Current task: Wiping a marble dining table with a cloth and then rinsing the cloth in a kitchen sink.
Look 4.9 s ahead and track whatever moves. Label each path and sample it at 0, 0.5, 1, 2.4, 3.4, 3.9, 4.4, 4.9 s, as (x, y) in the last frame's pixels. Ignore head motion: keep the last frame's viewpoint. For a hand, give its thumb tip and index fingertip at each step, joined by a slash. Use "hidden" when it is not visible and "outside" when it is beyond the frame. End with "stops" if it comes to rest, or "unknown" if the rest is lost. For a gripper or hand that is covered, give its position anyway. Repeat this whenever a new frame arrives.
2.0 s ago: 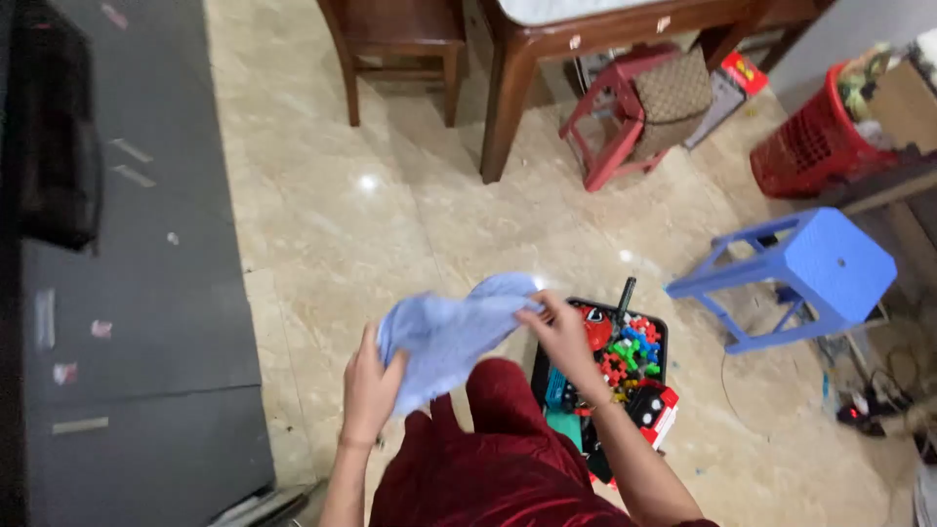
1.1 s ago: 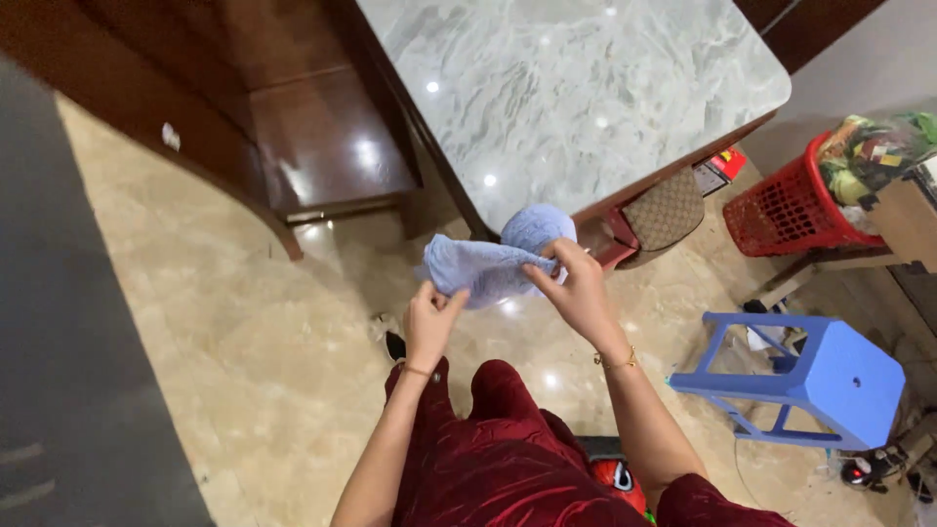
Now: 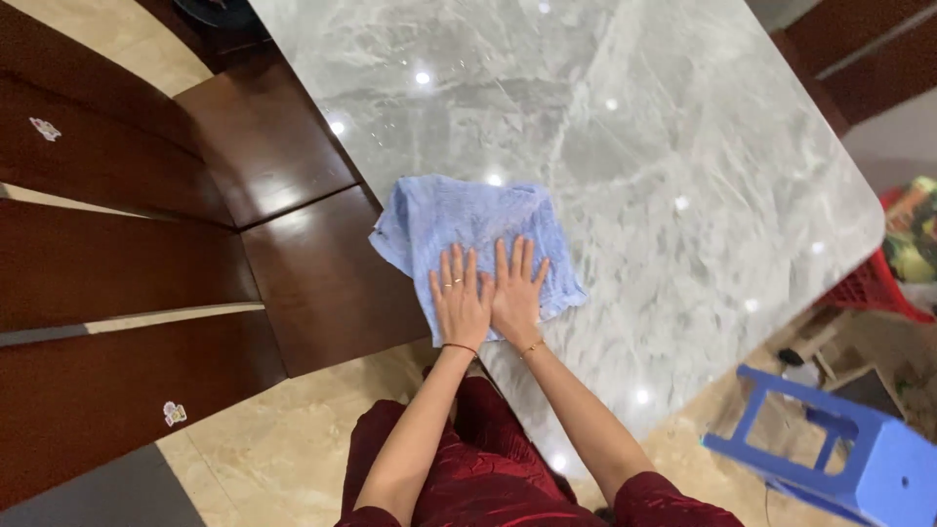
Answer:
light blue cloth: (471, 249) (404, 125) (382, 38) (437, 2) (440, 130) (323, 46) outside (376, 80)
left hand: (491, 279)/(473, 250) (404, 154)/(395, 123) (391, 66)/(388, 38) (446, 39)/(449, 9) (443, 162)/(448, 134) (331, 82)/(329, 57) (302, 16)/outside (391, 134)/(386, 93)
right hand: (481, 274)/(498, 240) (408, 146)/(421, 111) (395, 62)/(411, 34) (451, 31)/(460, 1) (448, 159)/(458, 132) (331, 68)/(332, 36) (302, 1)/outside (400, 114)/(392, 80)

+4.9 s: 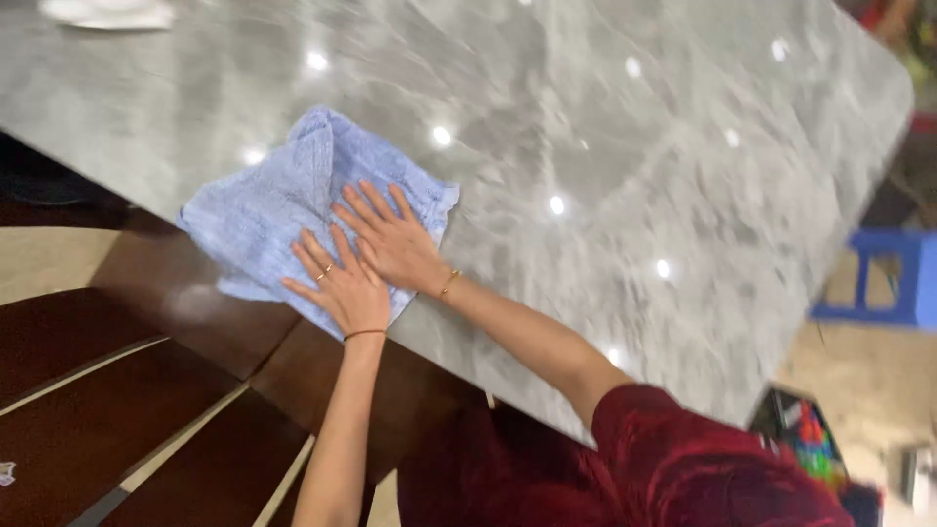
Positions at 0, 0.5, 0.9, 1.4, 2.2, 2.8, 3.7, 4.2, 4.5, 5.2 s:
light blue cloth: (315, 217) (588, 309) (636, 332) (659, 243) (593, 403) (491, 256) (669, 390) (714, 369) (716, 352) (876, 319)
left hand: (361, 261)/(333, 225) (598, 362)/(606, 328) (633, 377)/(649, 344) (664, 284)/(668, 257) (590, 434)/(591, 415) (491, 281)/(493, 262) (672, 414)/(662, 382) (726, 383)/(708, 363) (709, 356)/(698, 351) (801, 395)/(778, 377)
right hand: (360, 240)/(332, 206) (608, 352)/(614, 315) (634, 366)/(652, 335) (666, 272)/(681, 240) (604, 445)/(602, 406) (514, 289)/(509, 250) (702, 432)/(698, 395) (744, 397)/(740, 367) (740, 417)/(736, 351) (884, 299)/(874, 278)

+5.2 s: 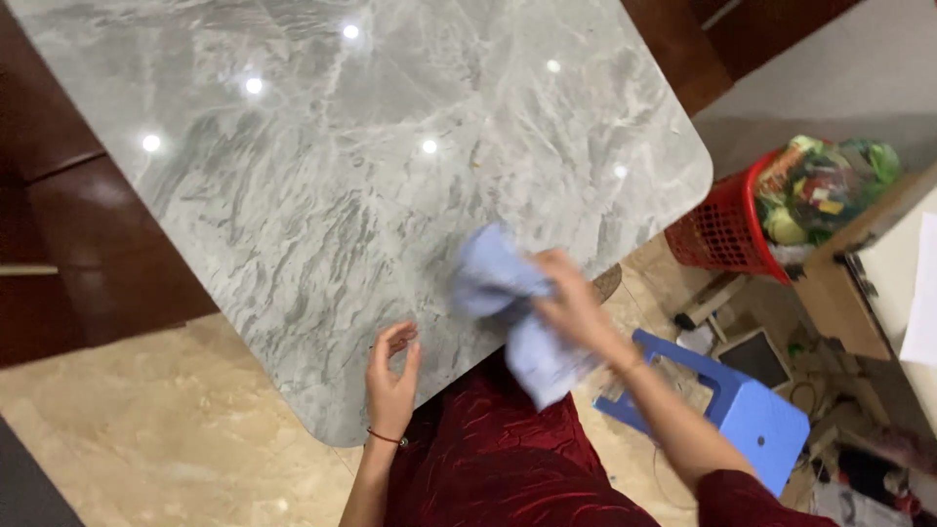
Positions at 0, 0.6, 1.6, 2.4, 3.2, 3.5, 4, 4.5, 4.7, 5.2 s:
light blue cloth: (520, 307) (502, 257) (538, 119) (536, 271) (521, 256) (523, 275) (542, 229) (546, 190) (403, 362) outside
left hand: (415, 344)/(411, 325) (476, 408)/(481, 391) (539, 352)/(545, 329) (529, 345)/(537, 324) (514, 362)/(523, 335) (508, 360)/(519, 333) (480, 380)/(480, 361) (497, 470)/(479, 428) outside/(411, 509) outside
right hand: (536, 295)/(525, 264) (459, 283)/(445, 244) (507, 99)/(486, 81) (525, 280)/(488, 294) (517, 276)/(475, 282) (518, 289)/(476, 296) (541, 228)/(502, 214) (543, 177)/(497, 157) (432, 351)/(400, 331) outside

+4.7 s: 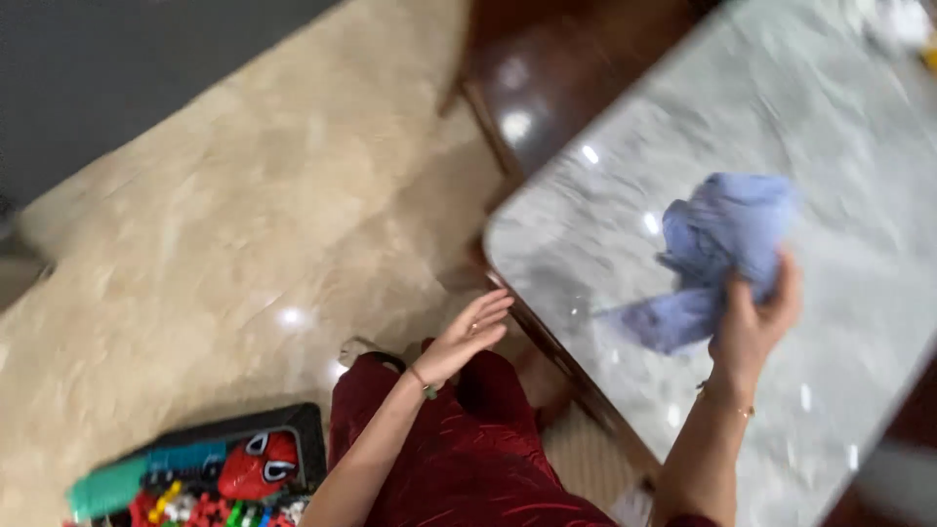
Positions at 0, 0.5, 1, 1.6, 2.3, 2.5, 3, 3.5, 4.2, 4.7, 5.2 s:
light blue cloth: (717, 256) (173, 181) outside outside outside outside outside outside outside outside outside
left hand: (501, 330)/(507, 293) (179, 267)/(191, 231) outside outside outside outside outside outside outside outside outside
right hand: (738, 275)/(770, 246) (180, 155)/(202, 109) outside outside outside outside outside outside outside outside outside

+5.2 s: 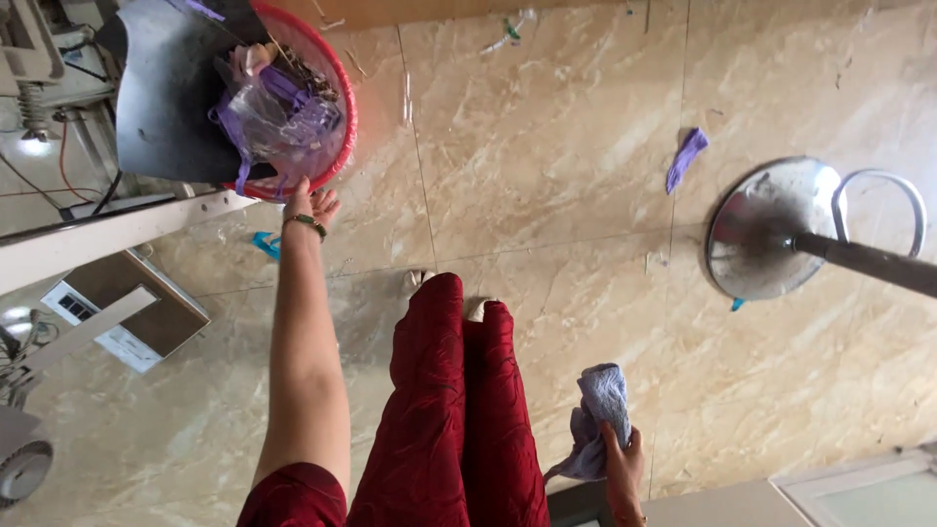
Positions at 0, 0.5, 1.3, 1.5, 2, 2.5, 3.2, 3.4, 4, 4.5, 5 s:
light blue cloth: (597, 417) (632, 418) (569, 455) (476, 487) (458, 431) outside outside outside outside outside outside
small red wastebasket with scraps: (271, 105) (341, 139) outside outside outside outside outside outside outside outside outside
left hand: (303, 169)/(318, 179) (361, 217)/(350, 219) outside outside outside outside outside outside outside outside outside
right hand: (606, 425)/(613, 427) (641, 429)/(652, 427) (565, 458)/(583, 428) (454, 480)/(431, 429) (428, 432)/(416, 392) outside/(60, 505) outside outside outside outside outside

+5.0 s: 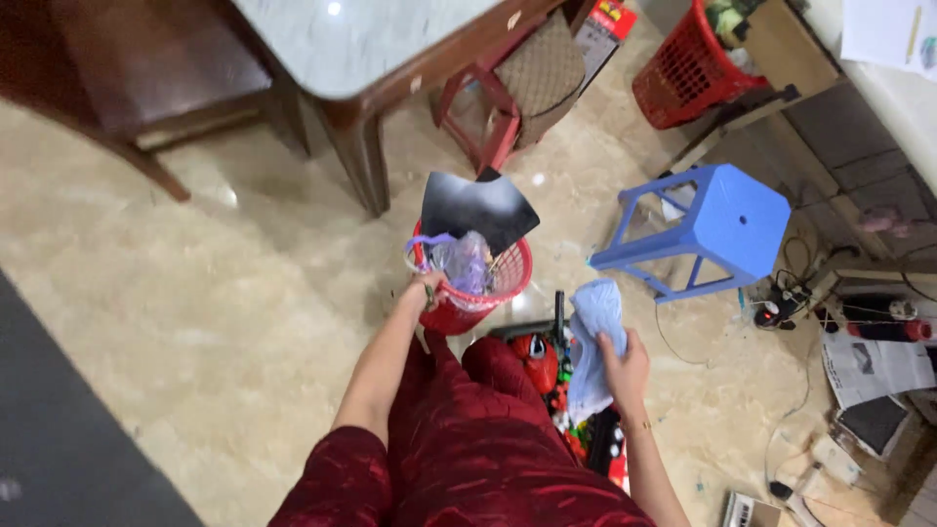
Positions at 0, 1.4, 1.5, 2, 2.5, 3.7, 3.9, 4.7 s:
light blue cloth: (594, 344) outside outside (432, 35) outside outside outside outside
small red wastebasket with scraps: (468, 269) (453, 136) (452, 137) (448, 158) (446, 150) (444, 132) (439, 119) (455, 144)
left hand: (447, 284)/(448, 289) (441, 154)/(435, 163) (441, 155)/(436, 163) (430, 166)/(427, 174) (433, 169)/(428, 176) (436, 143)/(430, 157) (434, 135)/(429, 147) (444, 149)/(443, 156)
right hand: (600, 334)/(612, 332) outside outside (445, 54)/(425, 44) (386, 3)/outside outside outside outside

